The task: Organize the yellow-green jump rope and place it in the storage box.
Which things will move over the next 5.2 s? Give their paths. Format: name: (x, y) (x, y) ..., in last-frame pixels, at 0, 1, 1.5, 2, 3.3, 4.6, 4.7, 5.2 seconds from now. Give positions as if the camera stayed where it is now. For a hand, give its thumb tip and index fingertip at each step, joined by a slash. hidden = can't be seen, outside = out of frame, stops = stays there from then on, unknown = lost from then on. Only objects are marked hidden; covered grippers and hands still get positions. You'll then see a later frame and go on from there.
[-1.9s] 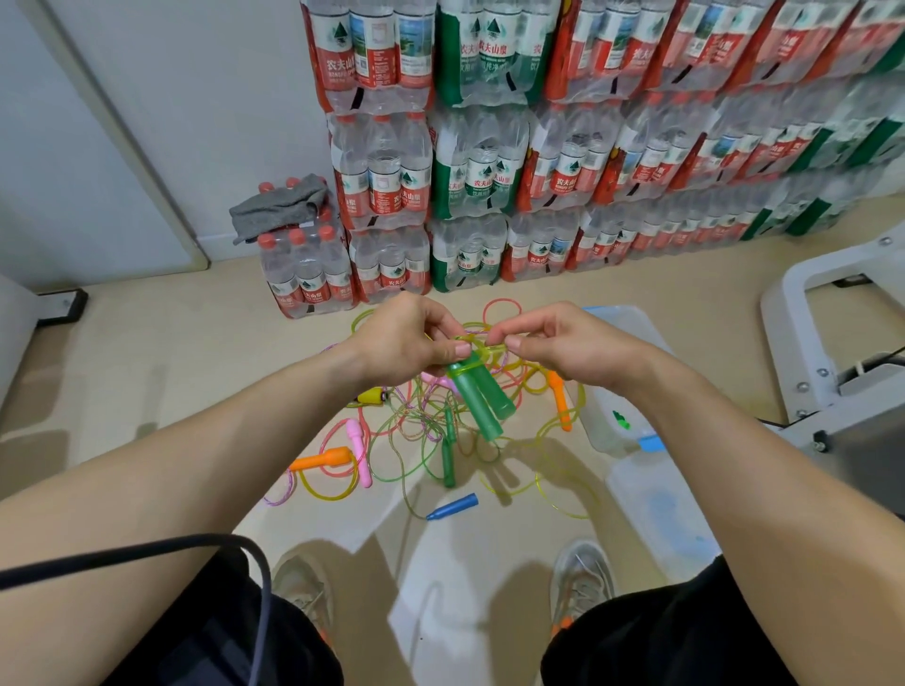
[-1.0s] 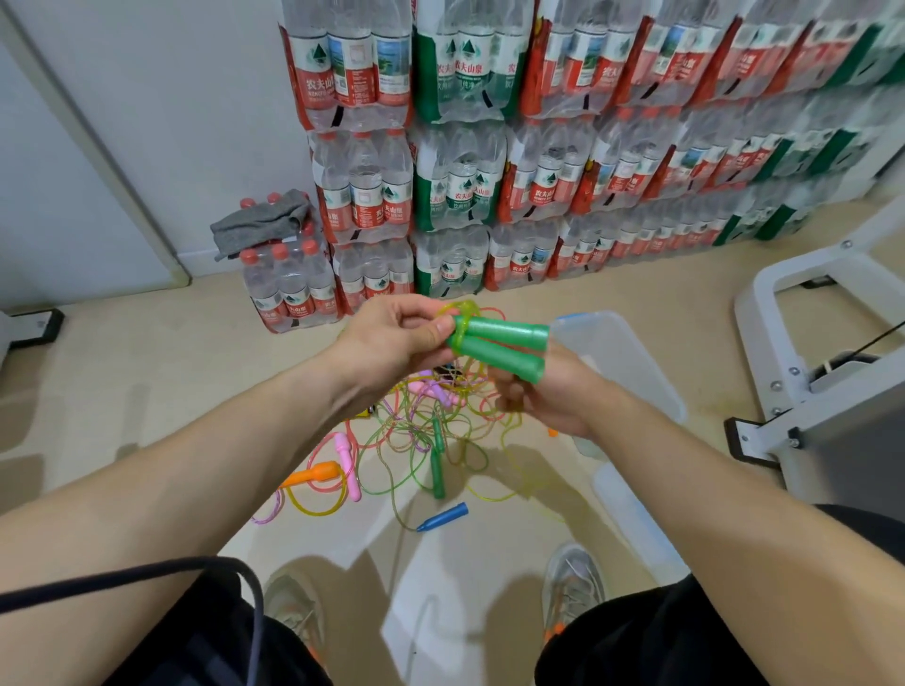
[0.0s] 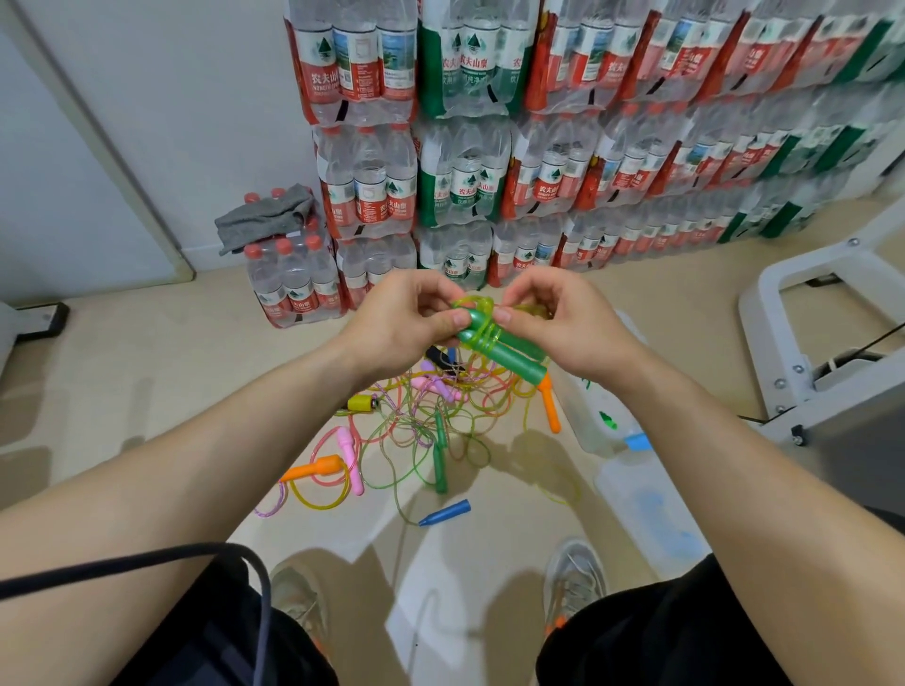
yellow-green jump rope with green handles: (495, 341) (500, 387) (480, 320) (450, 338) (473, 319) (480, 360) (482, 356) (464, 316)
left hand: (463, 318)/(467, 312) (476, 385)/(486, 359) (465, 325)/(469, 300) (460, 348)/(457, 328) (462, 330)/(453, 307) (481, 378)/(484, 334) (480, 377)/(484, 329) (470, 336)/(450, 310)
right hand: (491, 316)/(505, 311) (484, 359)/(504, 358) (474, 348)/(467, 369) (468, 349)/(464, 354) (471, 348)/(469, 377) (466, 345)/(495, 327) (477, 329)/(493, 324) (469, 340)/(465, 360)

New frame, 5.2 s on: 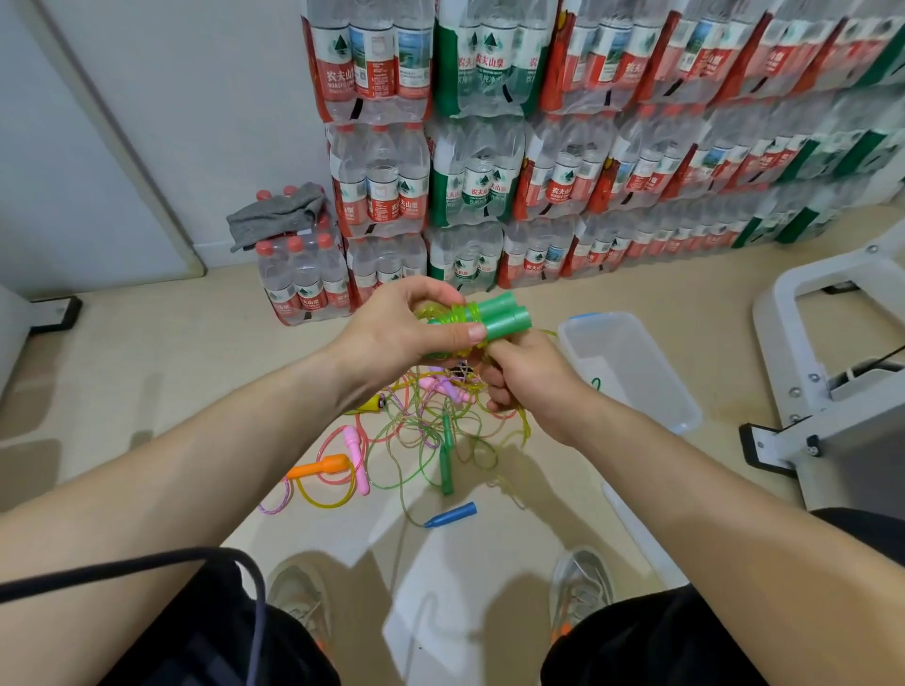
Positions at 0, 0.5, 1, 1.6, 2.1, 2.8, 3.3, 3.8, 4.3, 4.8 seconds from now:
yellow-green jump rope with green handles: (478, 317) (451, 307) (493, 351) (456, 308) (496, 373) (471, 314) (467, 347) (492, 332) (455, 309) (449, 303)
left hand: (484, 337)/(464, 311) (463, 324)/(451, 288) (486, 376)/(500, 330) (465, 325)/(453, 289) (488, 392)/(501, 359) (468, 330)/(469, 285) (467, 360)/(480, 327) (476, 354)/(500, 312) (455, 318)/(463, 282) (443, 312)/(456, 274)
right hand: (481, 341)/(477, 361) (482, 327)/(475, 337) (499, 323)/(516, 310) (473, 338)/(470, 377) (485, 332)/(488, 334) (489, 344)/(473, 352) (483, 345)/(485, 353) (494, 306)/(491, 315) (479, 339)/(482, 371) (485, 345)/(462, 352)

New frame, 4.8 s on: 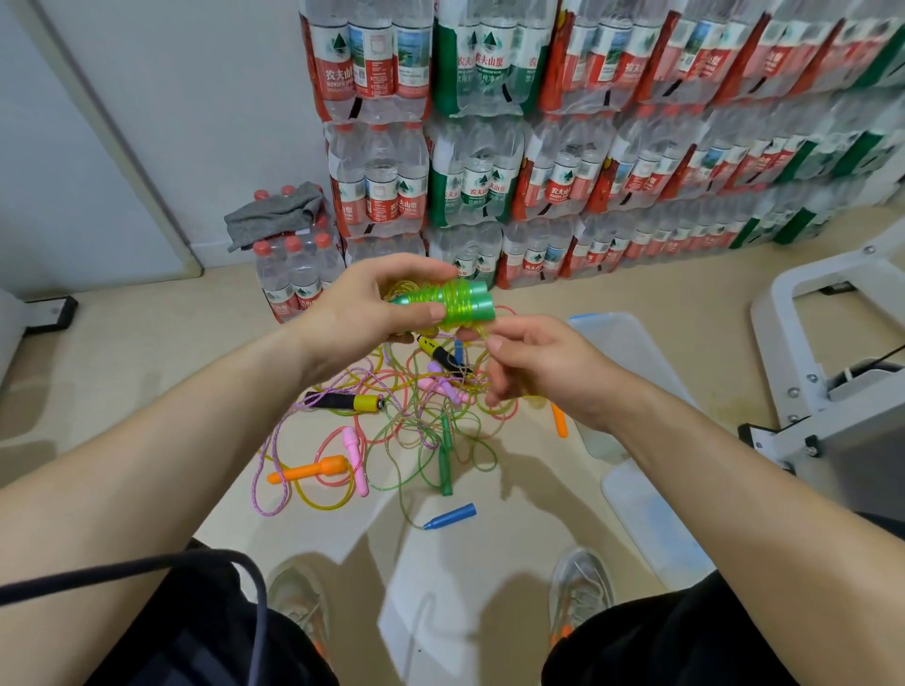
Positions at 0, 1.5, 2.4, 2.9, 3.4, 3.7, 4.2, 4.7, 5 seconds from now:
yellow-green jump rope with green handles: (450, 303) (485, 343) (481, 357) (483, 357) (471, 338) (462, 335) (450, 344) (468, 333) (459, 325)
left hand: (444, 312)/(456, 273) (470, 361)/(500, 313) (484, 358)/(508, 329) (510, 326)/(512, 322) (499, 305)/(507, 303) (479, 300)/(497, 304) (465, 302)/(481, 310) (479, 301)/(483, 304) (474, 285)/(489, 292)
right hand: (486, 346)/(463, 353) (533, 283)/(538, 270) (508, 302)/(518, 292) (516, 290)/(526, 280) (513, 305)/(523, 285) (501, 311)/(497, 299) (485, 323)/(482, 322) (496, 321)/(485, 312) (496, 299)/(487, 301)

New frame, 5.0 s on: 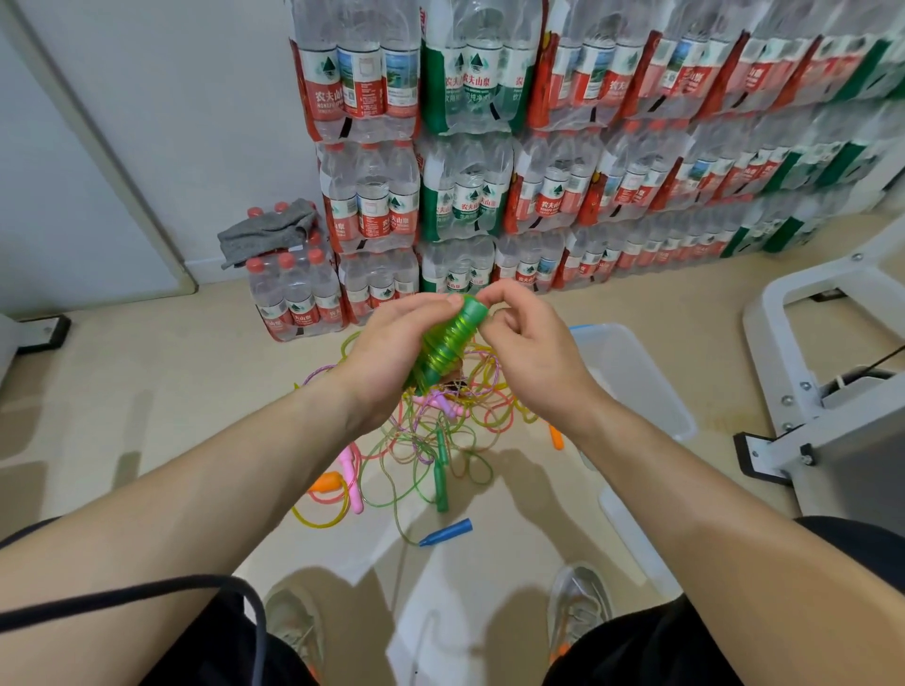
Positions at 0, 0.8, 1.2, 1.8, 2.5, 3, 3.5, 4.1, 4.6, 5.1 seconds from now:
yellow-green jump rope with green handles: (447, 344) (430, 344) (431, 349) (431, 355) (428, 363) (448, 343) (447, 326) (424, 328) (430, 346) (458, 348)
left hand: (461, 304)/(476, 310) (439, 294)/(449, 312) (439, 304)/(446, 318) (434, 319)/(444, 332) (441, 322)/(445, 340) (444, 361)/(460, 325) (459, 330)/(443, 314) (429, 298)/(425, 292) (448, 312)/(419, 302) (457, 314)/(441, 312)
right hand: (484, 317)/(474, 319) (459, 312)/(459, 330) (458, 332)/(456, 348) (454, 355)/(463, 381) (451, 365)/(459, 384) (472, 358)/(475, 381) (473, 358)/(473, 384) (453, 353)/(440, 383) (474, 330)/(438, 338) (475, 279)/(454, 286)

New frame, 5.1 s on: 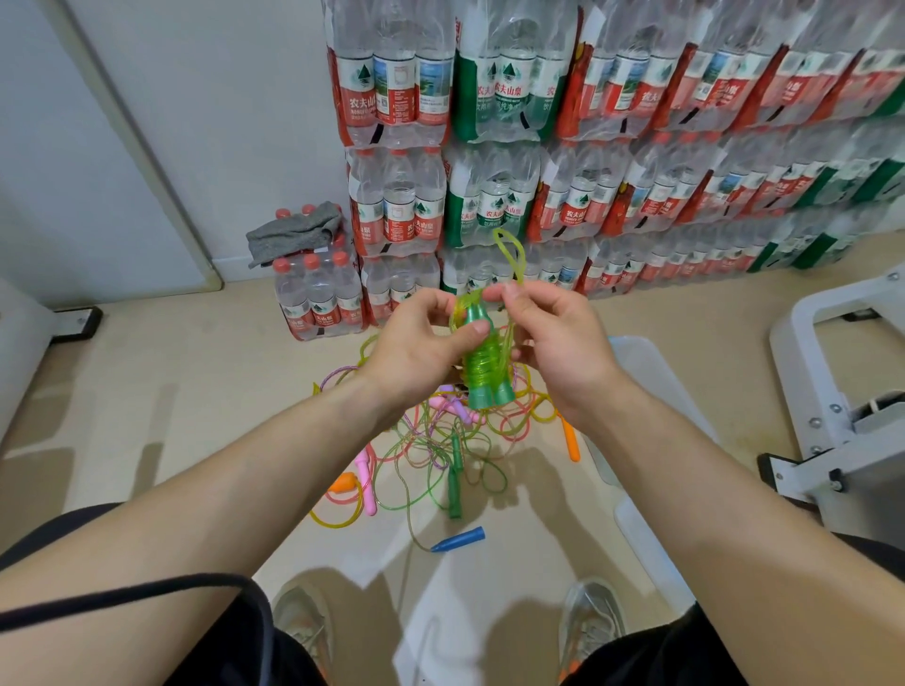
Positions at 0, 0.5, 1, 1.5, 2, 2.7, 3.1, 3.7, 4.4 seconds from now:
yellow-green jump rope with green handles: (485, 356) (489, 358) (498, 360) (485, 358) (486, 365) (507, 376) (513, 373) (483, 360) (546, 405)
left hand: (485, 322)/(469, 319) (488, 329)/(478, 325) (467, 320)/(475, 323) (458, 318)/(461, 323) (450, 334)/(463, 322) (457, 332)/(470, 320) (419, 304)/(443, 308) (420, 283)/(439, 288) (507, 302)/(498, 290)
right hand: (505, 288)/(484, 294) (531, 268)/(494, 287) (509, 288)/(498, 290) (485, 310)/(481, 313) (489, 314)/(483, 318) (479, 322)/(474, 324) (493, 306)/(478, 344) (466, 334)/(492, 367) (511, 346)/(525, 386)

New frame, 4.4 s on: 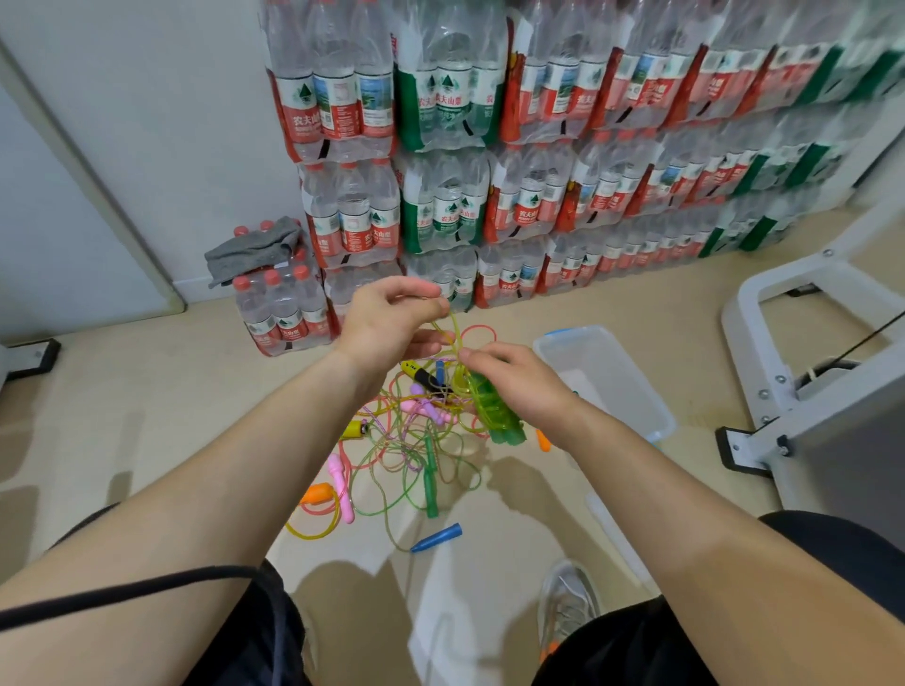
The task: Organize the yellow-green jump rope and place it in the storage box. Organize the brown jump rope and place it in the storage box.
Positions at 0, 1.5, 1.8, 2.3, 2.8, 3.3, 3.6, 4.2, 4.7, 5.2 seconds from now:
yellow-green jump rope with green handles: (491, 399) (606, 427) (593, 426) (593, 426) (593, 426) (593, 426) (593, 426) (593, 426) (593, 426) hidden
brown jump rope with blue handles: (436, 537) (436, 537) (436, 537) (436, 537) (426, 536) (461, 465) (445, 383) (458, 298) (520, 301) (455, 331)
left hand: (447, 305)/(439, 294) (567, 377)/(579, 372) (507, 401)/(511, 398) (386, 513)/(390, 515) (402, 547)/(413, 537) (368, 436)/(375, 448) (394, 337)/(414, 346) (337, 268)/(356, 260) (384, 363)/(395, 382) (366, 280)/(381, 297)
right hand: (454, 346)/(474, 383) (606, 404)/(615, 397) (578, 386)/(578, 381) (464, 505)/(456, 504) (441, 535)/(432, 532) (461, 482)/(450, 468) (419, 419)/(410, 390) (416, 285)/(419, 319) (493, 273)/(476, 301) (425, 348)/(415, 360)

